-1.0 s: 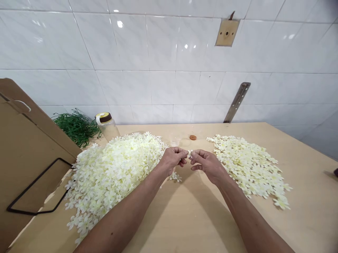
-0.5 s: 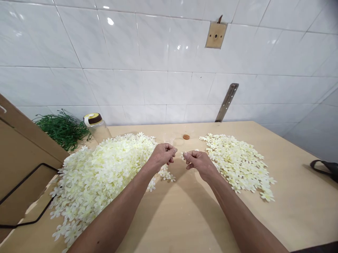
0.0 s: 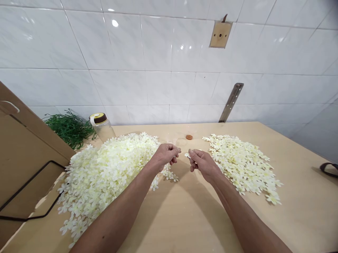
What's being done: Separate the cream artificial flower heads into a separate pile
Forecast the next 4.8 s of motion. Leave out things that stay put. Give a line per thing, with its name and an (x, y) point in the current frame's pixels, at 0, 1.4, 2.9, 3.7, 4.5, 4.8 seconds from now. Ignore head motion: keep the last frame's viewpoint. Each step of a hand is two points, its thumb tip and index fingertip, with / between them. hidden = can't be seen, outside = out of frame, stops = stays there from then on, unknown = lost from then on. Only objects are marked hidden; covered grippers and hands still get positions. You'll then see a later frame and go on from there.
left hand: (181, 151)/(179, 154) (187, 151)/(183, 154) (188, 153)/(185, 153) (184, 152)/(183, 155) stops
right hand: (189, 150)/(192, 162) (188, 151)/(186, 158) (192, 147)/(189, 155) (188, 152)/(187, 150) (189, 151)/(188, 150) (187, 152)/(185, 153)

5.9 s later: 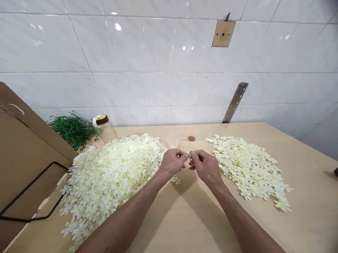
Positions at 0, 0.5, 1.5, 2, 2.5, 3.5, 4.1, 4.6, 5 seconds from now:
cream artificial flower head stack: (189, 155) (188, 156) (186, 156) (190, 158) (188, 155) (182, 150) (187, 156) stops
left hand: (188, 155)/(187, 159) (188, 155)/(186, 160) (184, 155)/(182, 159) (183, 150)/(181, 156) (189, 156)/(186, 154) (183, 149)/(177, 153) (187, 151)/(183, 159) (187, 155)/(184, 160) (184, 153)/(183, 157)
right hand: (191, 151)/(190, 158) (191, 151)/(191, 159) (187, 157)/(187, 160) (191, 152)/(193, 163) (191, 152)/(189, 160) (186, 155)/(183, 158) (190, 153)/(190, 162) (190, 151)/(188, 162) (188, 157)/(189, 161)

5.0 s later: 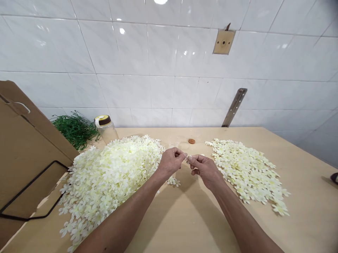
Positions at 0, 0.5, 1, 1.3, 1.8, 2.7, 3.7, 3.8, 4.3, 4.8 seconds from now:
cream artificial flower head stack: (187, 157) (189, 160) (188, 161) (189, 161) (188, 158) (188, 160) (189, 157) (188, 158) (172, 168) (180, 158)
left hand: (185, 156)/(183, 159) (185, 155)/(184, 161) (187, 151)/(185, 160) (190, 160)/(186, 161) (179, 162)/(175, 166) (184, 156)/(181, 157) (188, 160)/(186, 158) (186, 158)/(185, 159) (171, 167)/(171, 168) (182, 155)/(183, 153)
right hand: (188, 159)/(190, 163) (189, 156)/(192, 167) (190, 154)/(191, 168) (191, 153)/(190, 167) (190, 155)/(188, 162) (188, 159)/(189, 164) (191, 154)/(187, 163) (190, 155)/(186, 164) (180, 165)/(177, 169) (186, 157)/(183, 160)

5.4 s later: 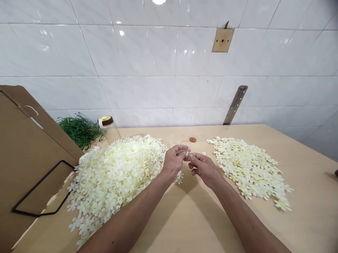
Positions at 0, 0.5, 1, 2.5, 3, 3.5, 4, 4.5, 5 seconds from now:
left hand: (187, 152)/(188, 148) (187, 149)/(186, 149) (184, 146)/(182, 149) (189, 154)/(186, 154) (189, 153)/(188, 155) (186, 153)/(186, 155) (185, 147)/(183, 154) (186, 147)/(181, 152) (186, 152)/(184, 154)
right hand: (188, 154)/(186, 159) (190, 157)/(191, 163) (191, 153)/(192, 163) (191, 153)/(187, 160) (190, 155)/(189, 160) (189, 157)/(189, 162) (192, 154)/(193, 164) (192, 153)/(192, 164) (190, 154)/(184, 159)

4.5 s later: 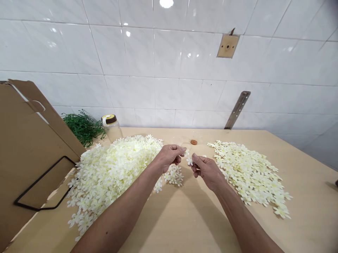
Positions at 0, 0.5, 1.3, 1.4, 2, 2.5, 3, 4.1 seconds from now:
cream artificial flower head stack: (189, 157) (189, 156) (191, 161) (190, 161) (183, 151) (184, 152) (188, 159) (189, 166)
cream artificial flower head: hidden hidden hidden hidden (189, 164) (182, 169) hidden hidden
left hand: (188, 149)/(183, 154) (188, 154)/(185, 156) (195, 155)/(188, 159) (193, 154)/(186, 159) (183, 147)/(179, 152) (183, 147)/(180, 152) (188, 154)/(186, 158) (186, 152)/(182, 155)
right hand: (193, 156)/(193, 166) (191, 156)/(185, 161) (192, 156)/(193, 166) (192, 156)/(192, 167) (191, 156)/(190, 167) (185, 161)/(183, 169) (190, 158)/(190, 165) (190, 157)/(189, 169)

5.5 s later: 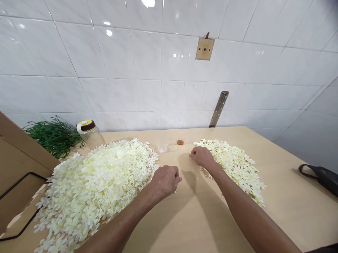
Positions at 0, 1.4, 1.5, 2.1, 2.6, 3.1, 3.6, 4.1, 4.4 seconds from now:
left hand: (179, 178)/(177, 182) (183, 160)/(183, 161) (182, 160)/(182, 161) (181, 160)/(180, 162) (181, 162)/(181, 163) (184, 159)/(182, 163) (183, 157)/(180, 161) (164, 142)/(162, 144) (157, 137)/(155, 139)
right hand: (192, 155)/(192, 157) (185, 158)/(184, 166) (185, 158)/(184, 165) (182, 160)/(182, 160) (186, 160)/(184, 165) (187, 157)/(187, 167) (187, 156)/(185, 167) (184, 160)/(186, 168) (174, 167)/(173, 162)

